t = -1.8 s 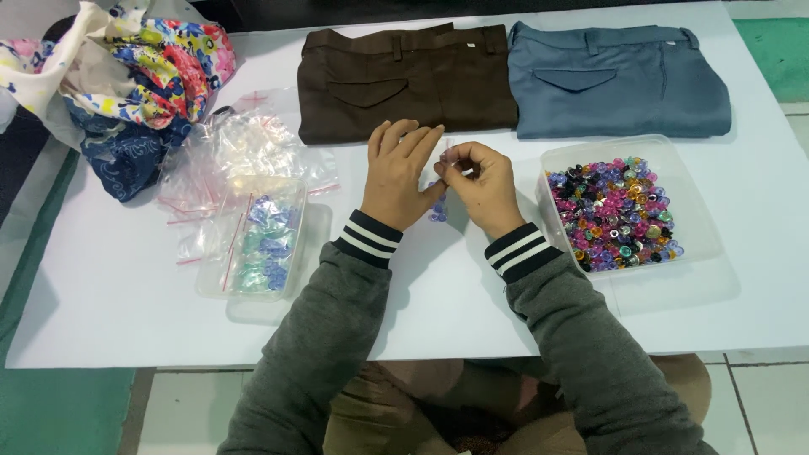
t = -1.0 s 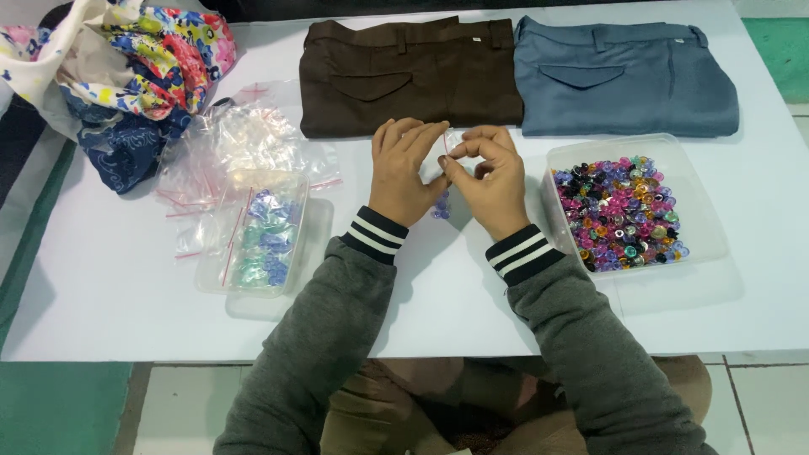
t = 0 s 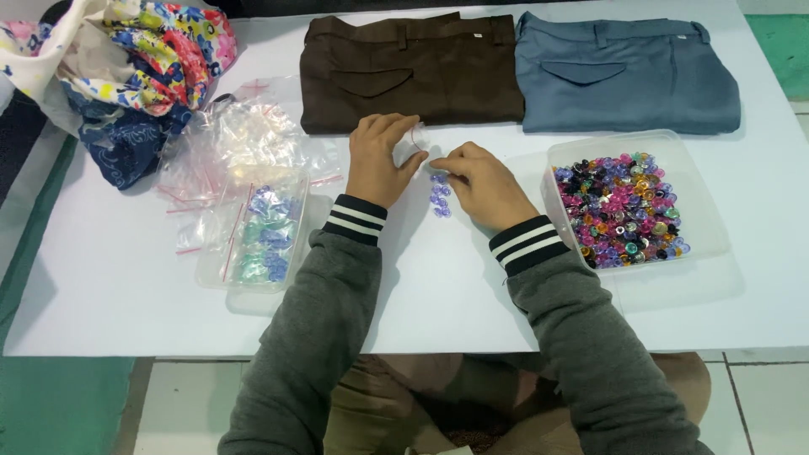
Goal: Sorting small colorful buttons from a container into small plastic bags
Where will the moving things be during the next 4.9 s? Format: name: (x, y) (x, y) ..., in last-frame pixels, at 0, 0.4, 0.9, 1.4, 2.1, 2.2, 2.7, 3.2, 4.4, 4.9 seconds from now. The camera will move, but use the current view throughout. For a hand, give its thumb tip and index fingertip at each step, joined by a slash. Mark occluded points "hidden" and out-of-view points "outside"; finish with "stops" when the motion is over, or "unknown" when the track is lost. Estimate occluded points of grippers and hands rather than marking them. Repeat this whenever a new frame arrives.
small clear zip bag: (408, 145) (408, 145) (409, 148) (409, 151) (411, 134) (400, 124) (404, 132) (405, 136) (408, 138) (419, 139)
bunch of small purple buttons: (440, 196) (440, 196) (440, 196) (440, 196) (440, 196) (440, 196) (440, 196) (434, 203) (422, 196) (438, 206)
left hand: (424, 153)/(417, 120) (424, 152)/(415, 120) (425, 156)/(419, 122) (424, 160)/(419, 127) (434, 144)/(421, 112) (421, 132)/(403, 101) (426, 141)/(408, 110) (427, 146)/(411, 117) (429, 145)/(413, 117) (438, 149)/(426, 114)
right hand: (454, 179)/(433, 165) (450, 184)/(434, 177) (447, 167)/(439, 160) (452, 189)/(443, 182) (465, 145)/(455, 138) (445, 160)/(434, 151) (440, 166)/(433, 167) (438, 189)/(432, 188) (432, 197)/(426, 191) (448, 153)/(445, 144)

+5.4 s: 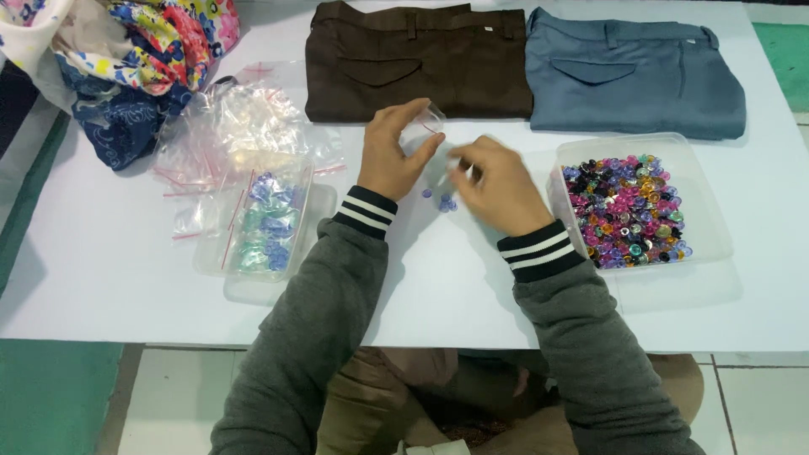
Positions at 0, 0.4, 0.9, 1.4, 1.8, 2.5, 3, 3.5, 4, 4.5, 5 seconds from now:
small clear zip bag: (421, 126) (424, 129) (425, 132) (427, 133) (431, 134) (418, 125) (438, 143) (447, 151) (463, 157) (459, 180) (452, 172)
bunch of small purple buttons: (446, 202) (446, 202) (446, 202) (442, 202) (450, 196) (447, 205) (442, 182) (437, 160) (452, 178) (464, 192) (458, 182)
left hand: (441, 136)/(427, 101) (443, 140)/(431, 104) (444, 141)/(431, 108) (447, 142)/(433, 109) (451, 146)/(438, 111) (437, 136)/(422, 102) (457, 151)/(448, 116) (468, 162)/(465, 121) (465, 148)/(481, 128) (432, 162)/(424, 166) (429, 165)/(423, 167)
right hand: (452, 170)/(446, 153) (432, 197)/(429, 194) (454, 187)/(442, 185) (447, 199)/(442, 193) (452, 177)/(449, 168) (437, 209)/(432, 181) (466, 160)/(459, 149) (493, 155)/(466, 147) (480, 154)/(470, 152) (474, 162)/(470, 139) (464, 171)/(454, 141)

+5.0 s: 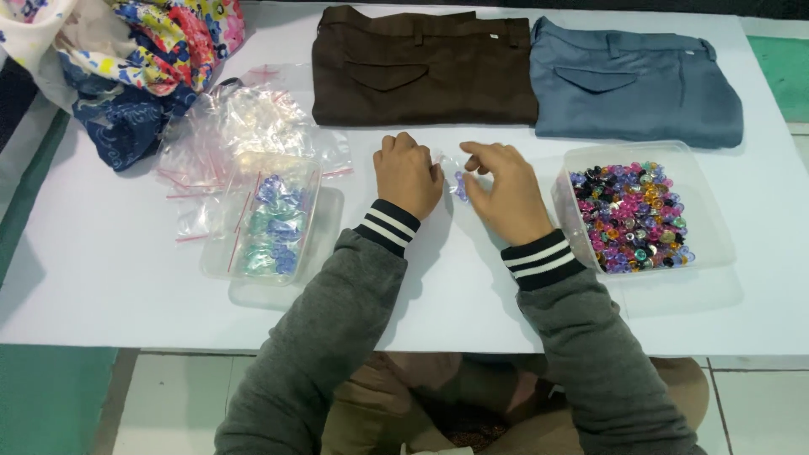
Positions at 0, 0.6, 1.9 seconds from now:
small clear zip bag: (455, 178) (464, 191) (482, 150)
left hand: (432, 170)/(426, 173) (444, 177)/(445, 173) (462, 178)/(467, 174)
right hand: (469, 178)/(459, 148) (473, 171)/(470, 136) (490, 158)/(496, 163)

